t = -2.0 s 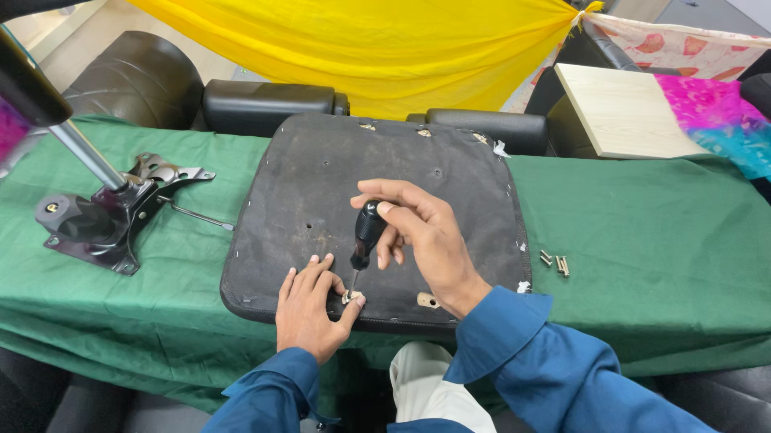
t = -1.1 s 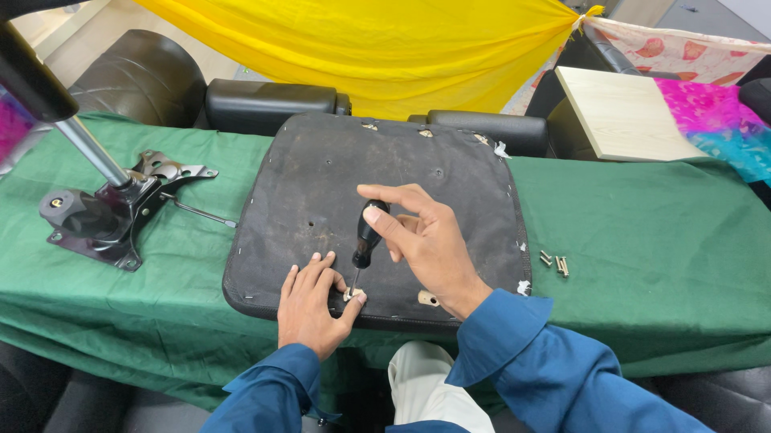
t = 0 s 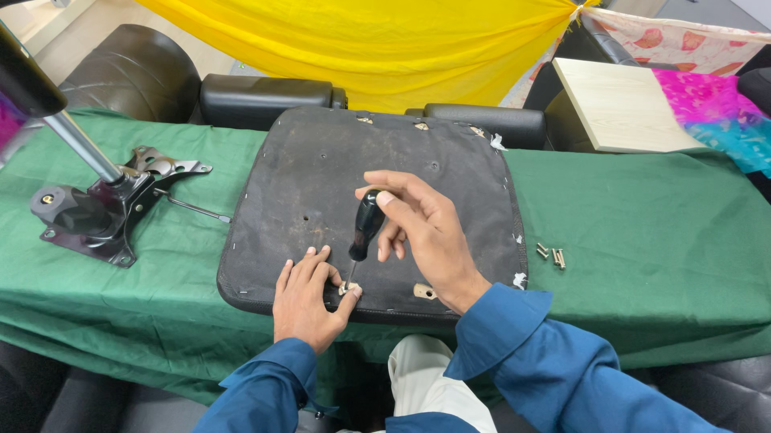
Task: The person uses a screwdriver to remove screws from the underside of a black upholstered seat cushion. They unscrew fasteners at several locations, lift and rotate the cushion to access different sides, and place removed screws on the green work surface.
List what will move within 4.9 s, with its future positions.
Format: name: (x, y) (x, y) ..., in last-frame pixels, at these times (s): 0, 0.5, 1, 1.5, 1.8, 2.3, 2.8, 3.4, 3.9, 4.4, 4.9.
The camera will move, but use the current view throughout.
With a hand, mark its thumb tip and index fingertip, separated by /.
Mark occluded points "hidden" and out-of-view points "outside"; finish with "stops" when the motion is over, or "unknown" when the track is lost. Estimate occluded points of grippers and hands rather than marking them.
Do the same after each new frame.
right hand: (384, 199)/(368, 180) (386, 201)/(369, 182) (382, 200)/(369, 181) (378, 206)/(367, 180) (369, 207)/(361, 193) (381, 198)/(363, 193) (386, 197)/(363, 188) (370, 205)/(362, 190) (370, 205)/(366, 190) (371, 203)/(363, 189) (379, 195)/(363, 188)

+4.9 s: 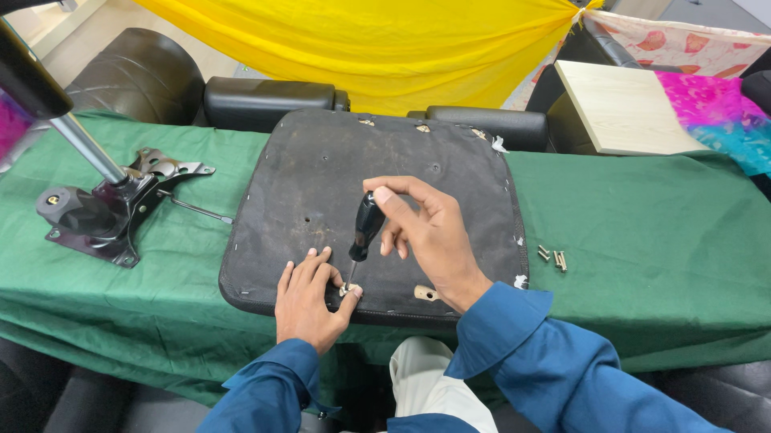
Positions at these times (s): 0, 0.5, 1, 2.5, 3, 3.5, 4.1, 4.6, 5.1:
right hand: (381, 196)/(366, 190) (378, 205)/(370, 191) (370, 211)/(364, 196) stops

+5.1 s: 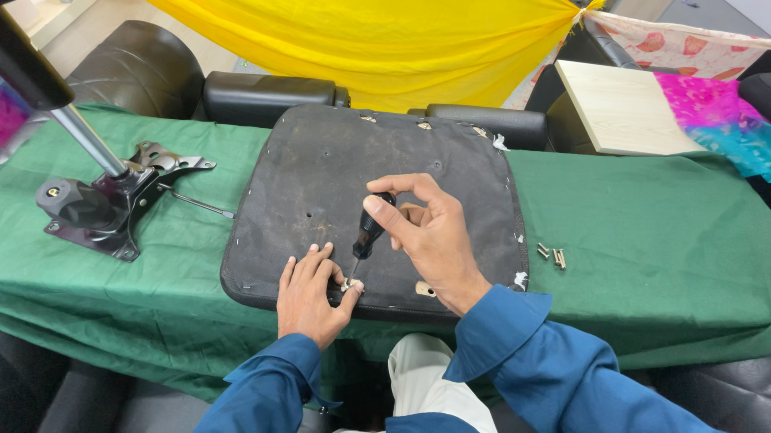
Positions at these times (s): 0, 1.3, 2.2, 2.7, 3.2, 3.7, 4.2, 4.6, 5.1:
black-handled screwdriver: (365, 236) (369, 231) (427, 183) (433, 217) (438, 223) stops
left hand: (358, 287)/(336, 285) (357, 286)/(335, 284) (358, 286)/(336, 285) (356, 287)/(335, 285) (350, 288)/(336, 275) (351, 298)/(337, 272) (349, 296)/(334, 259) stops
right hand: (370, 205)/(371, 189) (386, 201)/(380, 168) (473, 171)/(475, 157) (465, 222)/(473, 210) (336, 289)/(343, 278) (347, 286)/(341, 280) (348, 289)/(340, 281) (347, 296)/(342, 284) (351, 284)/(343, 277)

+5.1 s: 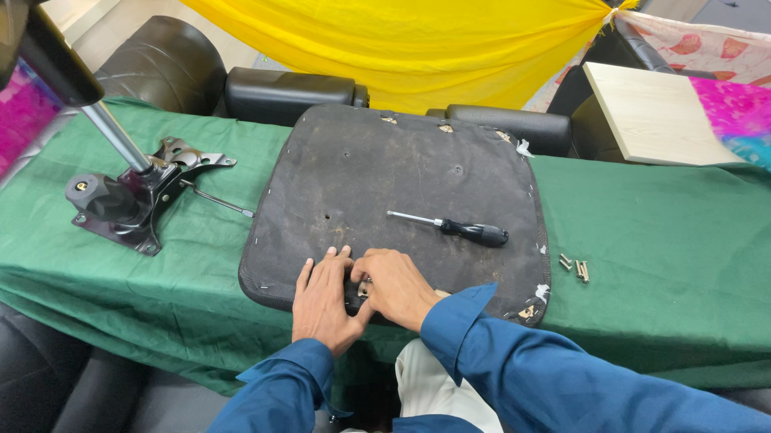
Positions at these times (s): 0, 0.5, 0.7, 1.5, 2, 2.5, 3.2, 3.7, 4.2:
black-handled screwdriver: (453, 227) (453, 227) (453, 227) (453, 227) (453, 227) (453, 227) (453, 227) (453, 227) (485, 212)
silver screw: (364, 283) (412, 253) (416, 248) (445, 232) (508, 232) (574, 253) (562, 258) hidden hidden
left hand: (372, 299)/(351, 263) (374, 263)/(359, 247) (407, 235)/(399, 253) (442, 239)/(442, 233) (427, 233)/(407, 202) (406, 244)/(380, 205) (406, 242)/(380, 204) (406, 241)/(380, 201) (388, 231)/(362, 196)
right hand: (367, 287)/(359, 280) (413, 263)/(412, 248) (422, 259)/(421, 239) (457, 234)/(447, 230) (518, 230)/(514, 228) (576, 245)/(582, 242) (560, 259)/(562, 253) (493, 222)/(505, 208) (497, 232)/(505, 219)

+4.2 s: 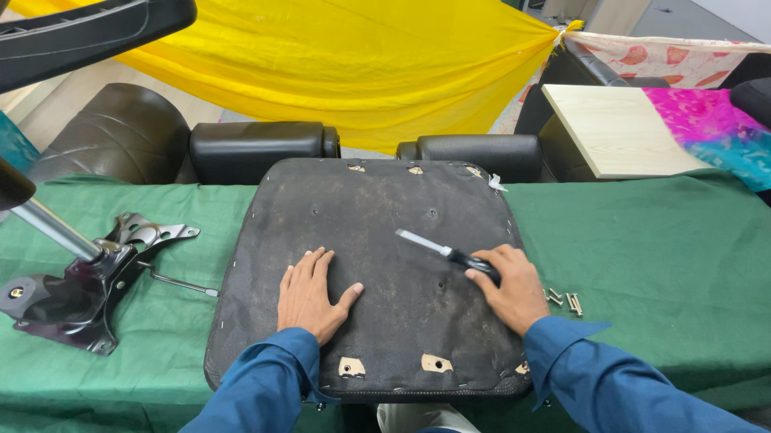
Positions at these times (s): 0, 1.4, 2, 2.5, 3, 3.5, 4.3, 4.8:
black-handled screwdriver: (455, 255) (600, 283) stops
left hand: (358, 288)/(326, 253) (291, 257)/(231, 252) (251, 276)/(206, 268) (204, 277)/(205, 296) (190, 276)/(200, 281) (225, 272)/(209, 295) (251, 277)/(224, 307) (243, 282)/(209, 320)
right hand: (471, 274)/(477, 258) (509, 248)/(523, 254) (500, 247)/(522, 245) (496, 253)/(532, 241) (485, 259)/(504, 238) (483, 257)/(520, 236) (490, 248)/(520, 256) (493, 238)/(513, 256)

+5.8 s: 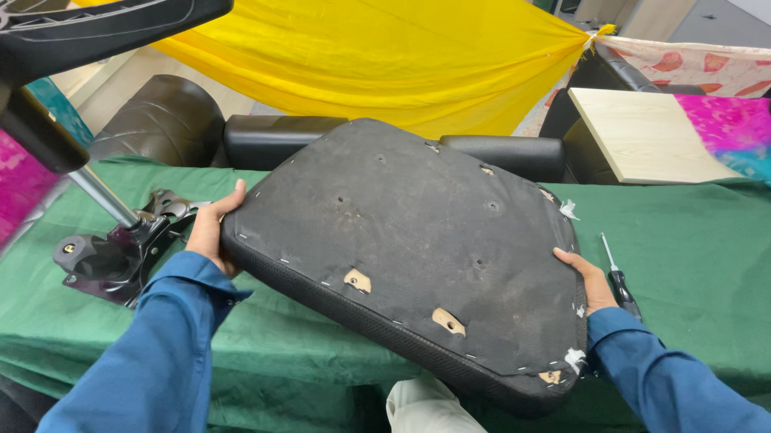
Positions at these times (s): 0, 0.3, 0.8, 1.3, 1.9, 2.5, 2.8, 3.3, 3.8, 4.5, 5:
black upholstered seat cushion: (410, 247) (405, 211) (397, 188) (372, 232) (389, 216) (382, 176) (386, 186) (381, 209) (409, 196) (396, 204) (385, 240)
left hand: (240, 183)/(264, 197) (274, 201)/(288, 201) (335, 220)/(335, 222) (252, 257)/(263, 255) (193, 236)/(260, 232) (313, 200)/(309, 202) (307, 199)/(312, 204) (237, 202)/(265, 197) (271, 232)/(302, 240) (256, 259)/(264, 257) (244, 296)/(252, 289)
right hand: (559, 250)/(546, 255) (550, 229)/(533, 229) (538, 208)/(497, 220) (551, 189)/(510, 228) (521, 236)/(512, 246) (488, 214)/(483, 214) (501, 214)/(485, 218) (524, 206)/(507, 209) (515, 215)/(504, 215) (612, 229)/(541, 231) (521, 231)/(528, 249)

